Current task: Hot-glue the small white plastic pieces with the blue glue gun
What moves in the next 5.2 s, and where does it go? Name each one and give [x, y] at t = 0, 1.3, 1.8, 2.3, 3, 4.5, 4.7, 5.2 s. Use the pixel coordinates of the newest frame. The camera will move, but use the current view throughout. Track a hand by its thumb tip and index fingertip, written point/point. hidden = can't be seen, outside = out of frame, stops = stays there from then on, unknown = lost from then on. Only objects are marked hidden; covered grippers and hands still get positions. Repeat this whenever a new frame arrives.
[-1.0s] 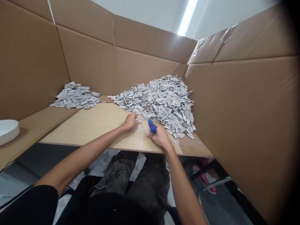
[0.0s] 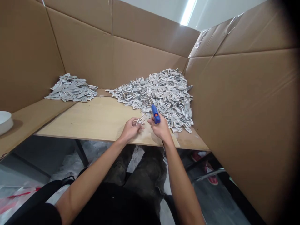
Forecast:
blue glue gun: [155, 114] [154, 116] [151, 119] [154, 117] [149, 119] [152, 121] [150, 121] [149, 121]
left hand: [144, 124]/[141, 120] [142, 118]/[140, 122] [145, 124]/[139, 122] [144, 129]/[141, 121] [148, 128]/[146, 128] [139, 120]/[136, 120] [139, 125]/[137, 120] [139, 126]/[138, 121]
right hand: [149, 120]/[153, 120] [148, 119]/[149, 119] [145, 122]/[147, 121] [148, 119]/[152, 120] [148, 123]/[148, 120] [146, 123]/[149, 124] [144, 124]/[148, 126] [143, 124]/[149, 129]

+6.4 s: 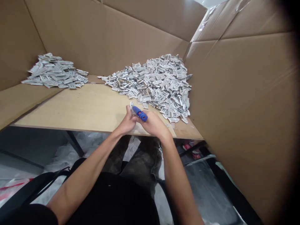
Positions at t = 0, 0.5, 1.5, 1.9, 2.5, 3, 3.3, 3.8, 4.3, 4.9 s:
blue glue gun: [140, 114] [147, 107] [152, 112] [153, 112] [148, 115] [158, 104] [162, 104] [155, 106] [157, 108] [147, 114]
small white plastic piece: [132, 108] [134, 110] [138, 117] [138, 117] [137, 117] [136, 107] [115, 90] hidden hidden hidden
left hand: [139, 117]/[133, 110] [140, 113]/[132, 111] [140, 114]/[136, 114] [140, 114]/[137, 114] [141, 113]/[134, 114] [137, 106]/[133, 106] [122, 87]/[115, 86] [113, 86]/[108, 83] [130, 103]/[131, 99] [130, 99]/[130, 99]
right hand: [133, 117]/[138, 121] [140, 109]/[146, 112] [146, 115]/[152, 121] [146, 115]/[150, 119] [141, 119]/[147, 122] [150, 105]/[155, 111] [153, 105]/[159, 112] [148, 107]/[155, 114] [151, 113]/[155, 114] [149, 122]/[147, 119]

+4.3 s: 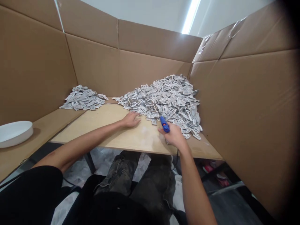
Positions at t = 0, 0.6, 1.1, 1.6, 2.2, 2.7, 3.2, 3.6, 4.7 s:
blue glue gun: [165, 124] [156, 130] [164, 123] [165, 120] [154, 124] [155, 126] [154, 129] [154, 128] [165, 125]
small white plastic piece: hidden hidden hidden [154, 124] [148, 130] [142, 127] [140, 128] [140, 128] [146, 128]
left hand: [140, 120]/[141, 116] [140, 115]/[139, 115] [137, 114]/[138, 115] [152, 127]/[154, 126] [148, 128]/[149, 128] [147, 124]/[142, 126] [146, 128]/[143, 124] [146, 129]/[143, 124] [147, 127]/[144, 130]
right hand: [159, 129]/[164, 130] [158, 138]/[156, 136] [161, 127]/[160, 127] [159, 120]/[160, 122] [152, 127]/[153, 128] [150, 129]/[153, 131] [149, 131]/[152, 135] [148, 132]/[152, 135] [158, 127]/[163, 133]

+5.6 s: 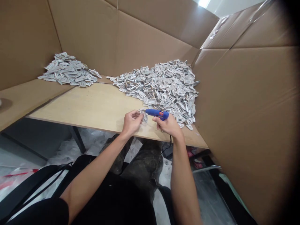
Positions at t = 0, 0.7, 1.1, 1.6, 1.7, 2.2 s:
blue glue gun: [157, 114] [150, 117] [165, 111] [159, 112] [159, 111] [154, 112]
small white plastic piece: [144, 117] [141, 115] [133, 104] hidden hidden hidden
left hand: [146, 113]/[141, 117] [144, 112]/[140, 116] [136, 102]/[133, 104] [97, 73]/[88, 71] [96, 78]/[88, 74] [136, 131]/[137, 135]
right hand: [151, 117]/[156, 123] [143, 120]/[147, 122] [158, 112]/[164, 118] [152, 110]/[156, 118] [152, 110]/[155, 117] [150, 112]/[154, 117]

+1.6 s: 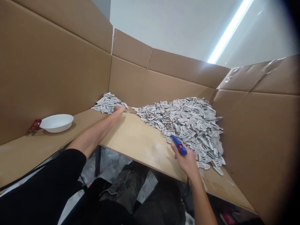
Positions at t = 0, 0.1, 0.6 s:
left hand: [129, 107]/[124, 106] [127, 110]/[123, 107] [155, 162]/[156, 167]

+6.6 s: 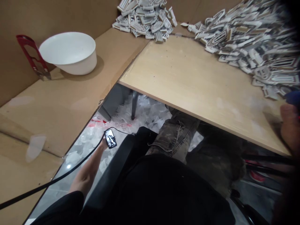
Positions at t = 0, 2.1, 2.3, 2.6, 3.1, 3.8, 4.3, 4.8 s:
small white plastic piece: hidden hidden hidden hidden hidden hidden [282, 81] outside
black cable: [61, 178] [122, 142] [121, 138] [119, 133] hidden hidden hidden hidden

